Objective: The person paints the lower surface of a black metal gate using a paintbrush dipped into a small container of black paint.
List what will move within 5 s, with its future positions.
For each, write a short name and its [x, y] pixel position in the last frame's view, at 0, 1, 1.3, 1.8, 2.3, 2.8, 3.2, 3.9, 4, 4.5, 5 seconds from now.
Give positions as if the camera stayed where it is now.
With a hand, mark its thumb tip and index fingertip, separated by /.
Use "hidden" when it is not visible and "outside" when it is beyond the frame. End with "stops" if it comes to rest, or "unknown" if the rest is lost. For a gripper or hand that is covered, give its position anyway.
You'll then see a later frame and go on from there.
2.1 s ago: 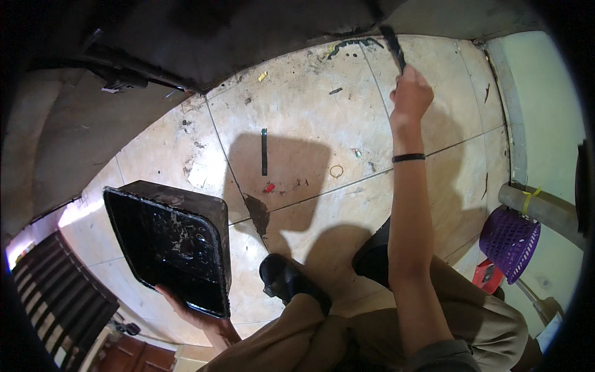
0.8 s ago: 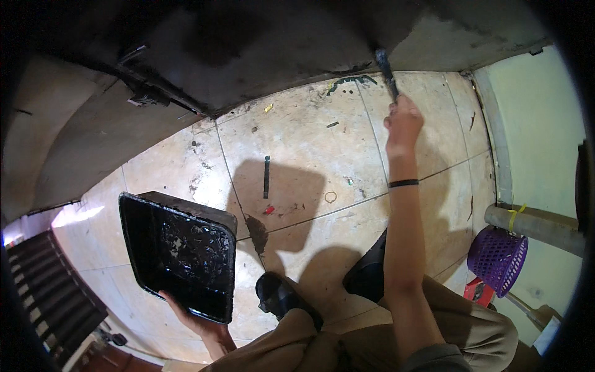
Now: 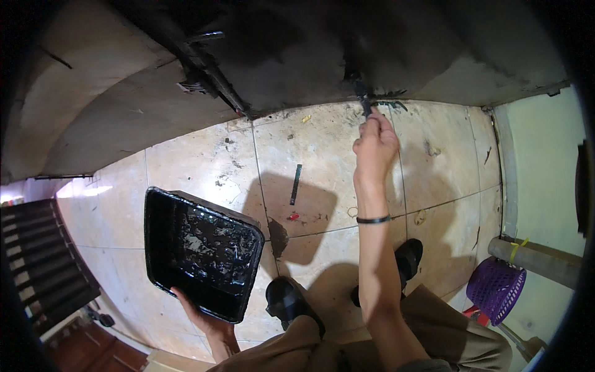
black plastic paint tray: [203, 251] [141, 258] [132, 240] [275, 204] [429, 188] [464, 149] [470, 138] [454, 137] [451, 139] [445, 140] [425, 157]
paintbrush with orange-tipped handle: [364, 100] [348, 91] [447, 109] [528, 154] [527, 167] [514, 189] [496, 193] [500, 179] [500, 179] [499, 182] [486, 182]
left hand: [171, 293]/[183, 267] [125, 299]/[137, 266] [100, 285]/[118, 247] [181, 244]/[216, 203] [416, 177]/[371, 170] [458, 145]/[415, 129] [466, 144]/[425, 118] [449, 143]/[405, 122] [446, 144]/[401, 122] [437, 145]/[395, 125] [414, 143]/[377, 132]
right hand: [373, 122]/[366, 115] [359, 117]/[354, 120] [476, 119]/[466, 110] [545, 156]/[531, 155] [540, 166]/[529, 162] [517, 194]/[517, 188] [500, 200]/[501, 189] [507, 181]/[505, 176] [505, 182]/[504, 176] [501, 183]/[501, 175] [489, 185]/[491, 177]

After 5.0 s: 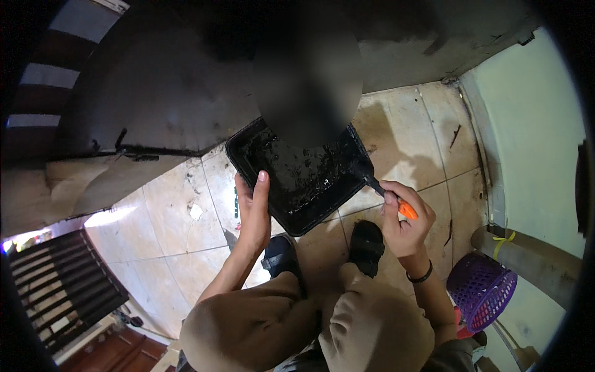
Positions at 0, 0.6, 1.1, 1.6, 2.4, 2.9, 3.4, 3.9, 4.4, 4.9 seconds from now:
black plastic paint tray: [299, 171] [275, 167] [248, 172] [244, 173] [244, 177] [239, 180] [210, 203] [212, 204] [213, 205] [217, 202]
paintbrush with orange-tipped handle: [377, 187] [369, 120] [359, 91] [351, 98] [350, 75] [332, 105] [331, 113] [323, 105] [343, 90] [360, 87]
left hand: [260, 171]/[253, 160] [237, 179]/[237, 171] [207, 193]/[213, 182] [202, 196]/[211, 184] [195, 201]/[211, 187] [190, 204]/[207, 187] [158, 227]/[178, 205] unknown
right hand: [384, 189]/[385, 179] [376, 129]/[369, 123] [374, 109]/[365, 101] [357, 112]/[353, 108] [348, 104]/[336, 102] [338, 121]/[331, 123] [336, 125]/[331, 129] [329, 121]/[322, 122] [347, 108]/[335, 111] [369, 106]/[359, 107]

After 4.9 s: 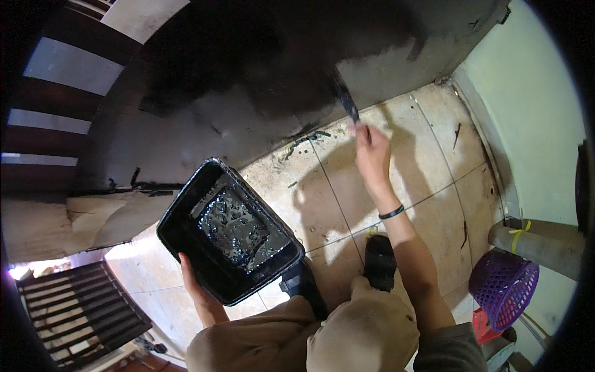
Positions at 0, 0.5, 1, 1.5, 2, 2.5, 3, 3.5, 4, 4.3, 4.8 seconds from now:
black plastic paint tray: [230, 232] [230, 231] [231, 231] [233, 230] [227, 234] [225, 235] [225, 236] [239, 228] [296, 208] [300, 217] [267, 240]
paintbrush with orange-tipped handle: [351, 108] [360, 120] [354, 121] [363, 88] [328, 84] [317, 114] [323, 119] [343, 126] [374, 126] [335, 101] [336, 98]
right hand: [362, 126]/[354, 128] [367, 129]/[359, 133] [360, 128]/[353, 131] [372, 102]/[360, 106] [336, 109]/[325, 113] [329, 131]/[319, 137] [327, 137]/[327, 131] [348, 134]/[350, 143] [380, 138]/[375, 142] [354, 114]/[342, 123] [351, 122]/[344, 124]

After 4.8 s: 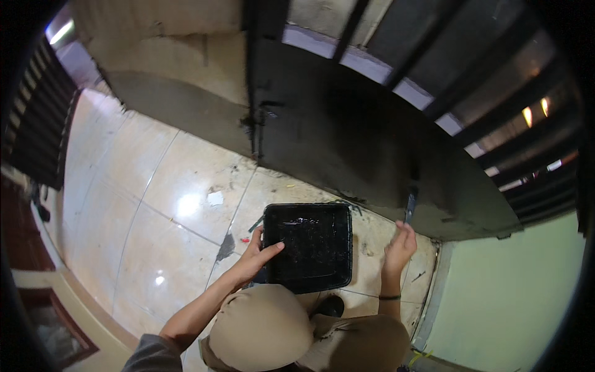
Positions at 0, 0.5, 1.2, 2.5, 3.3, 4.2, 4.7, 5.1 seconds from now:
black plastic paint tray: [307, 246] [339, 246] [403, 267] [365, 242] [357, 243] [312, 238] [306, 222] [303, 220]
paintbrush with orange-tipped handle: [409, 211] [417, 258] [402, 304] [384, 283] [377, 278] [404, 227] [387, 237] [424, 221]
left hand: [283, 243]/[271, 225] [326, 242]/[311, 220] [397, 254]/[385, 228] [354, 230]/[342, 220] [344, 228]/[333, 219] [296, 223]/[286, 213] [281, 218]/[279, 209] [281, 216]/[276, 207]
right hand: [405, 227]/[398, 225] [425, 271]/[426, 265] [398, 305]/[406, 299] [383, 292]/[388, 285] [379, 292]/[382, 287] [405, 235]/[398, 236] [388, 242]/[381, 246] [421, 232]/[413, 233]

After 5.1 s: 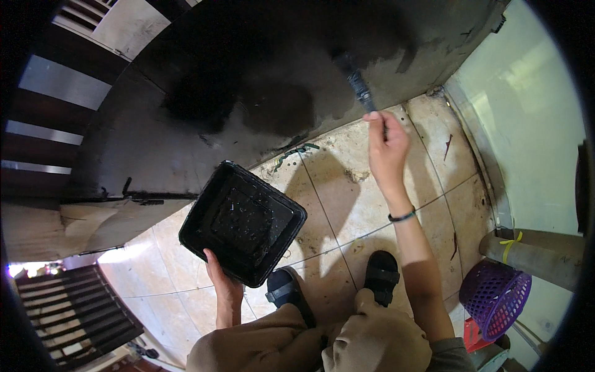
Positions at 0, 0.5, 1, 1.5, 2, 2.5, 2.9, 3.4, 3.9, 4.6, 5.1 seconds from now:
black plastic paint tray: [243, 223] [238, 225] [235, 227] [221, 234] stops
paintbrush with orange-tipped handle: [365, 98] [342, 132] [339, 132] [330, 137] [336, 154] [324, 146] [322, 150] [316, 160] [351, 139] [321, 153] [370, 138]
left hand: [204, 251]/[216, 233] [198, 254]/[213, 234] [195, 257]/[211, 236] [183, 265]/[196, 244] stops
right hand: [373, 115]/[368, 123] [345, 140]/[345, 152] [343, 144]/[343, 150] [337, 153]/[334, 161] [339, 161]/[340, 169] [326, 153]/[326, 162] [324, 157]/[325, 165] [317, 165]/[319, 173] [350, 148]/[347, 156] [324, 161]/[326, 169] [368, 146]/[362, 151]

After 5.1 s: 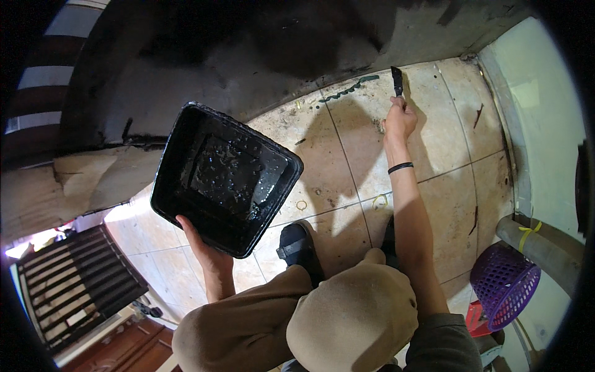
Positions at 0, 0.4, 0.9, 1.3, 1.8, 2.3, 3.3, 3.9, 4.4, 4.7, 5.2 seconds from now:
black plastic paint tray: [226, 179] [223, 180] [205, 185] [202, 188] [209, 179] [202, 179] [206, 182] stops
paintbrush with orange-tipped handle: [399, 89] [419, 105] [330, 129] [327, 119] [454, 154] [405, 118] [347, 100] [327, 87] [375, 81] [395, 88] [369, 91]
crooked dark green strip of scrap: [350, 89] [350, 89] [350, 89] [353, 91] [465, 149] [474, 162] stops
left hand: [177, 219]/[193, 194] [176, 220]/[192, 193] [166, 225]/[180, 199] [161, 231]/[177, 205] [165, 224]/[183, 197] [159, 227]/[175, 197] [163, 227]/[179, 198] stops
right hand: [397, 97]/[389, 102] [420, 125]/[408, 126] [348, 133]/[351, 133] [346, 121]/[351, 122] [464, 167]/[462, 170] [412, 138]/[404, 137] [353, 113]/[350, 120] [331, 102]/[328, 107] [382, 93]/[373, 97] [393, 98]/[387, 100] [371, 97]/[367, 103]

